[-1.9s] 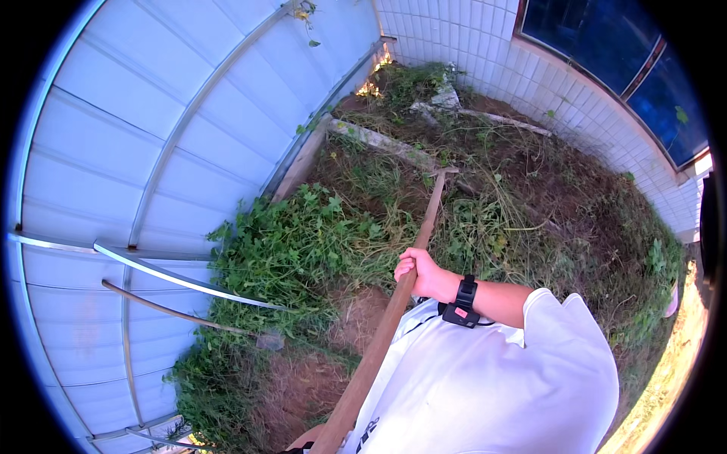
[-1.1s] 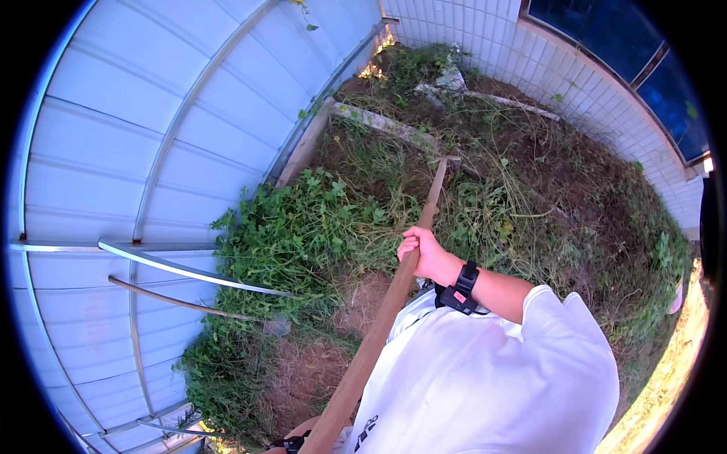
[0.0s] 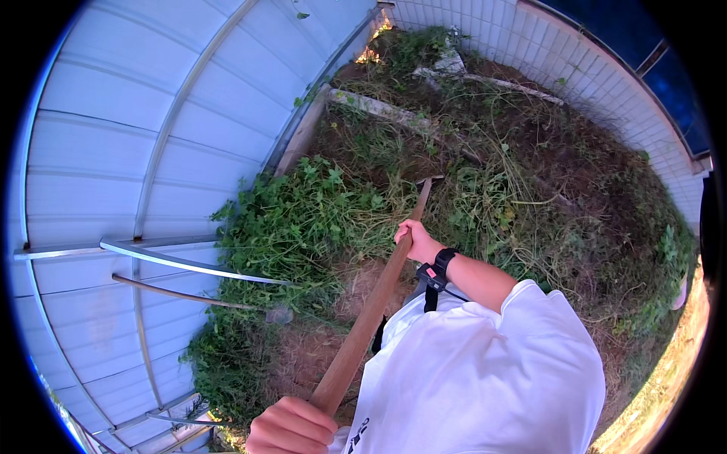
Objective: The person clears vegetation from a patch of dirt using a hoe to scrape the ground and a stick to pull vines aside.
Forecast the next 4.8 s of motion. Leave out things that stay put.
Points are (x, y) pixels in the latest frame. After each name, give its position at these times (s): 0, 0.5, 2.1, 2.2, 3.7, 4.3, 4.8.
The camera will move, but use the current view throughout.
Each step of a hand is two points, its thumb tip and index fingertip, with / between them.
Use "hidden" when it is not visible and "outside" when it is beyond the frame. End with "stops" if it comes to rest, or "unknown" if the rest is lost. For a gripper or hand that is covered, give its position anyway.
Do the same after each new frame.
long wooden-handled hoe: (394, 268) (384, 291) (372, 194) (372, 200) (382, 268) (444, 289) (496, 294)
left hand: outside outside/(312, 446) (258, 215)/(268, 226) (263, 228)/(273, 237) (308, 355)/(315, 359) (467, 383)/(457, 385) (542, 388)/(534, 387)
right hand: (399, 224)/(406, 228) (396, 247)/(398, 249) (399, 198)/(402, 201) (400, 199)/(402, 201) (394, 236)/(395, 237) (433, 237)/(433, 241) (476, 255)/(476, 260)

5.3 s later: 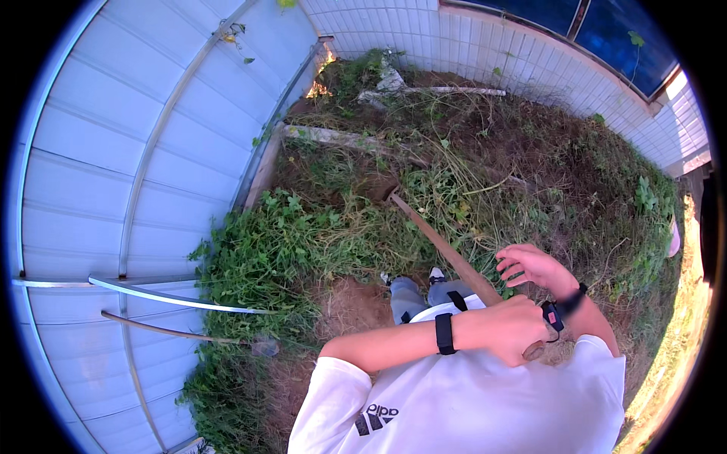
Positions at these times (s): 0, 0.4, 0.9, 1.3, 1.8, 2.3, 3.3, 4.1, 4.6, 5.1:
long wooden-handled hoe: (452, 257) (477, 256) (478, 262) (481, 265) (479, 197) (257, 201) (302, 266) (337, 297) (283, 280) (272, 243)
left hand: (527, 350)/(521, 343) (555, 341)/(557, 335) (551, 350)/(557, 345) (495, 295)/(496, 288) (467, 272)/(467, 251) (243, 211)/(216, 201) (160, 403)/(164, 399) outside (131, 411)/(133, 405) (149, 383)/(167, 378)
right hand: (505, 254)/(500, 260) (573, 294)/(561, 300) (571, 347)/(571, 345) (572, 340)/(568, 351) (607, 205)/(608, 214) (249, 219)/(254, 207) (334, 243)/(335, 245) (362, 261)/(364, 263) (329, 247)/(330, 247) (321, 196)/(323, 198)

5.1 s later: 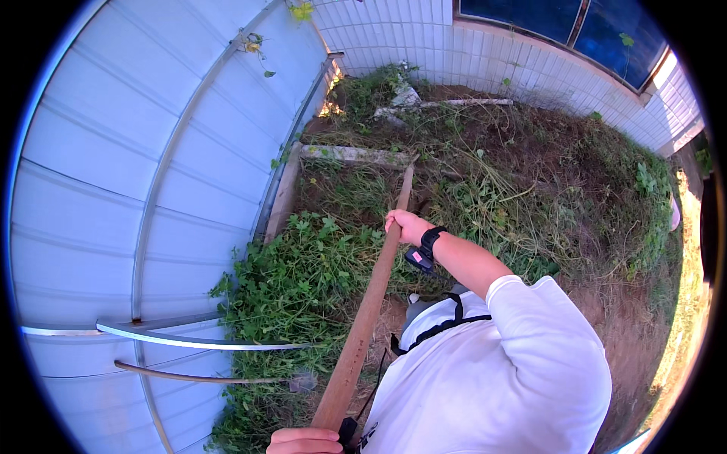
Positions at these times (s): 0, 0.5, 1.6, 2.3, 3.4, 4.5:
long wooden-handled hoe: (383, 267) (432, 255) (447, 233) (443, 236) (407, 180) (393, 187)
left hand: outside outside outside/(503, 453) outside outside/(337, 443) outside/(276, 451)
right hand: (385, 214)/(387, 217) (411, 208)/(418, 212) (411, 194)/(419, 200) (412, 201)/(419, 207) (394, 195)/(398, 195) (387, 195)/(389, 195)

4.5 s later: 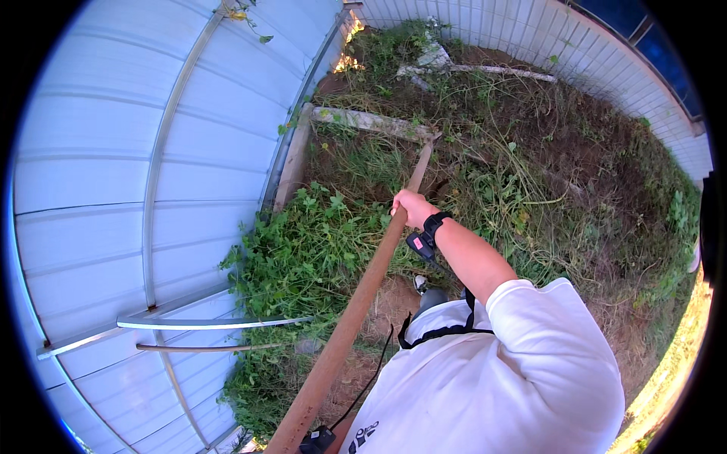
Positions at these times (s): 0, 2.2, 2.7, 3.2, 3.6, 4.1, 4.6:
long wooden-handled hoe: (386, 247) (444, 321) (482, 333) (465, 381) (488, 364) (487, 428) (450, 425)
right hand: (395, 200)/(398, 200) (452, 282)/(458, 285) (490, 297)/(497, 303) (434, 285)/(444, 289) (465, 253)/(474, 259) (504, 291)/(499, 294) (531, 418)/(526, 419)

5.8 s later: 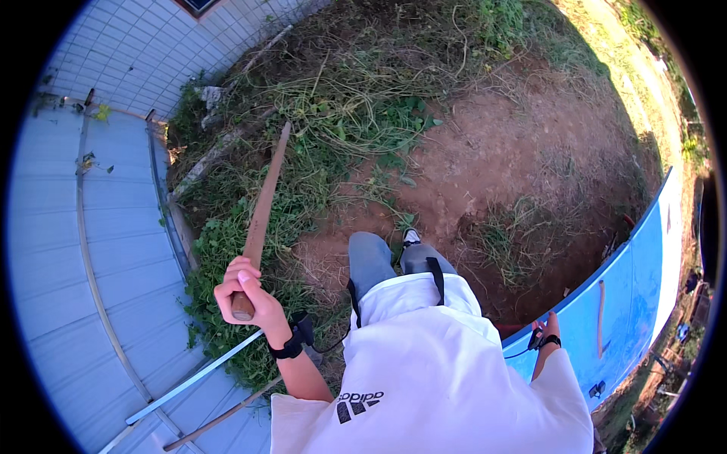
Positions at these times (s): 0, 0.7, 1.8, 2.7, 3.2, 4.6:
long wooden-handled hoe: (264, 204) (304, 211) (376, 175) (377, 166) (364, 161) (207, 104)
sickle with a thin wooden stick handle: (601, 318) (601, 318) (601, 318) (588, 311) (610, 216) (231, 35)
left hand: (240, 273)/(245, 287) (294, 267)/(295, 278) (362, 255)/(361, 256) (368, 249)/(368, 252) (370, 252)/(372, 257) (124, 202)/(144, 203)
right hand: (552, 310)/(547, 316) (582, 325)/(573, 330) (581, 285)/(578, 289) (554, 312)/(557, 312) (587, 230)/(594, 230) (290, 63)/(299, 68)

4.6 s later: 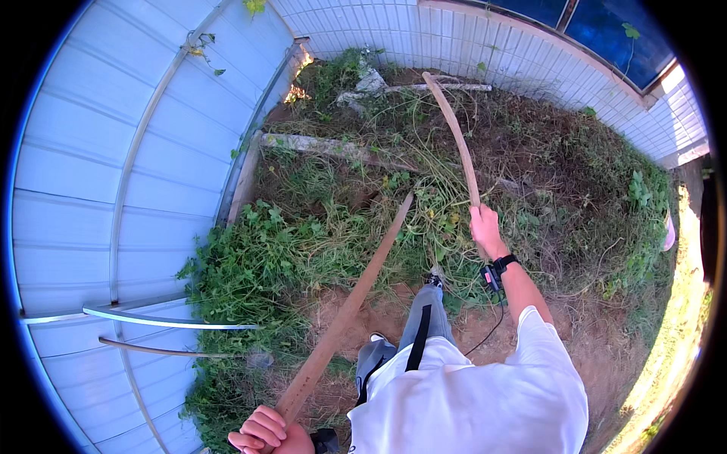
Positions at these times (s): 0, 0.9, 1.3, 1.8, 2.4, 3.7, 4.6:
long wooden-handled hoe: (363, 286) (396, 225) (339, 250) (266, 301) (278, 281) (364, 179) (368, 196)
sickle with a thin wooden stick handle: (459, 138) (444, 185) (450, 229) (531, 322) (550, 191) (451, 186) (464, 164)
left hand: (244, 449)/(262, 447) outside (200, 409)/(219, 405) (189, 371)/(199, 376) (186, 372)/(198, 377) (137, 370)/(171, 363) (177, 416)/(206, 411)
right hand: (472, 208)/(473, 217) (443, 220)/(441, 233) (465, 274)/(462, 294) (522, 371)/(511, 388) (547, 259)/(541, 278) (469, 249)/(467, 270) (462, 208)/(458, 223)

